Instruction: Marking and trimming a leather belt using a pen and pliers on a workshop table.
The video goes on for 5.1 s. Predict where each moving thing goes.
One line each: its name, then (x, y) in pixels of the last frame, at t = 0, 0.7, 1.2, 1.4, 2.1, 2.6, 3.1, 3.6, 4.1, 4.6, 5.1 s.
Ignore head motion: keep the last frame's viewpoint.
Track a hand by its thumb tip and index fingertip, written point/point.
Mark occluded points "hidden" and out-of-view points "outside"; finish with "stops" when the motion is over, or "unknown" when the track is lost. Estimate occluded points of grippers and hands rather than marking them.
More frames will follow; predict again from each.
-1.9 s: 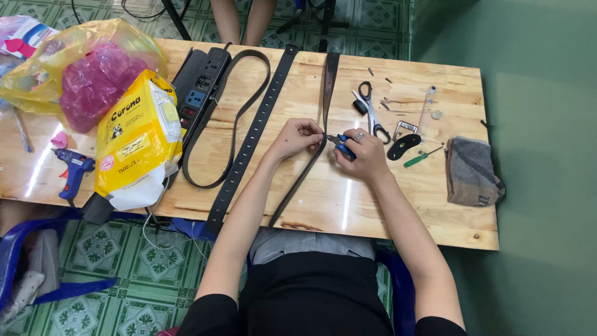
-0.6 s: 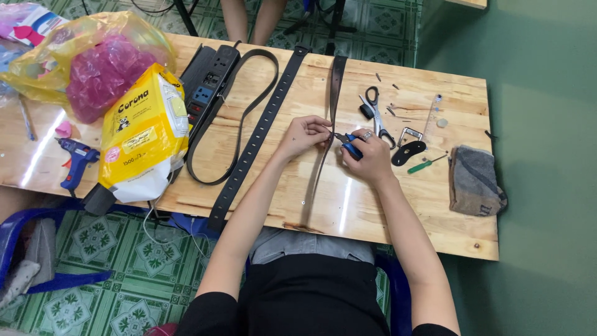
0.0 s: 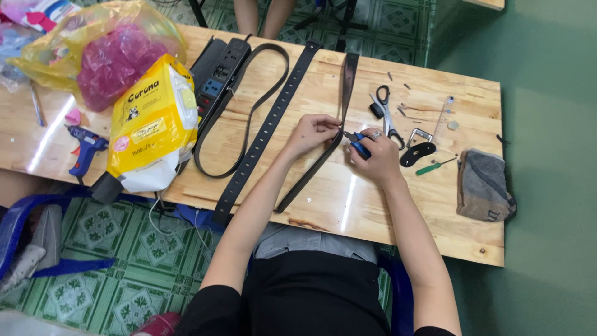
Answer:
small black power bank: hidden hidden (175, 207) (175, 207) (175, 207) (175, 207) (175, 207) (175, 204) (176, 206) (176, 208) (156, 201)
left hand: (339, 133)/(341, 122) (324, 147)/(324, 140) (231, 262)/(240, 264) (216, 253)/(224, 257) (198, 239)/(209, 244) (206, 235)/(210, 236) (220, 211)/(212, 195) (215, 194)/(212, 195) (209, 201)/(200, 200) (204, 195)/(188, 189) (207, 199)/(183, 192)
right hand: (350, 146)/(360, 148) (345, 145)/(352, 144) stops

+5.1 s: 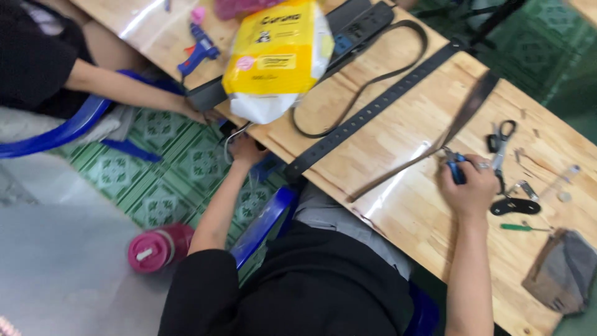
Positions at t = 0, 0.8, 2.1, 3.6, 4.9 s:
plain dark leather belt: (441, 147) (441, 147) (458, 146) (465, 141) (462, 142)
blue-handled cutting pliers: (453, 163) (453, 162) (482, 166) (490, 161) (474, 161)
left hand: (271, 149)/(252, 132) (286, 179)/(281, 166) (465, 147)/(466, 140) (470, 143)/(471, 140) (463, 148)/(469, 146)
right hand: (448, 163)/(454, 166) (447, 162)/(453, 166) (474, 166)/(483, 172) (481, 159)/(488, 168) (465, 162)/(474, 170)

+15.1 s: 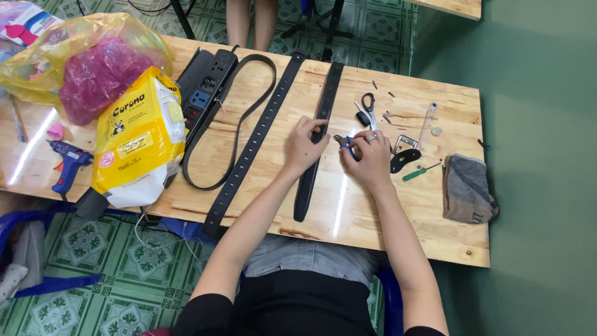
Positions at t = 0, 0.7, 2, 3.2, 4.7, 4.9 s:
plain dark leather belt: (318, 135) (320, 141) (313, 133) (326, 122) (329, 131) (328, 131)
left hand: (329, 138)/(328, 122) (331, 144)/(330, 131) (326, 138)/(315, 123) (318, 127)/(323, 116) (324, 139)/(331, 125) (323, 140)/(330, 125)
right hand: (343, 148)/(351, 148) (343, 96)/(263, 104) (331, 106)/(305, 77) (341, 145)/(341, 132) (339, 146)/(338, 138) (340, 145)/(338, 138)

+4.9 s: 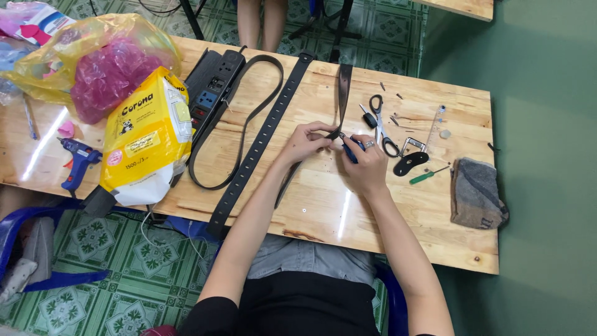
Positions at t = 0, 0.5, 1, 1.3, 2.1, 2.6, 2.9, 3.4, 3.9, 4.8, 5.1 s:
right hand: (346, 148)/(345, 141) (347, 148)/(347, 141) (348, 149)/(347, 142) (345, 148)/(346, 141) (342, 152)/(342, 144) (347, 148)/(343, 142) (356, 140)/(342, 144) (351, 143)/(344, 143) stops

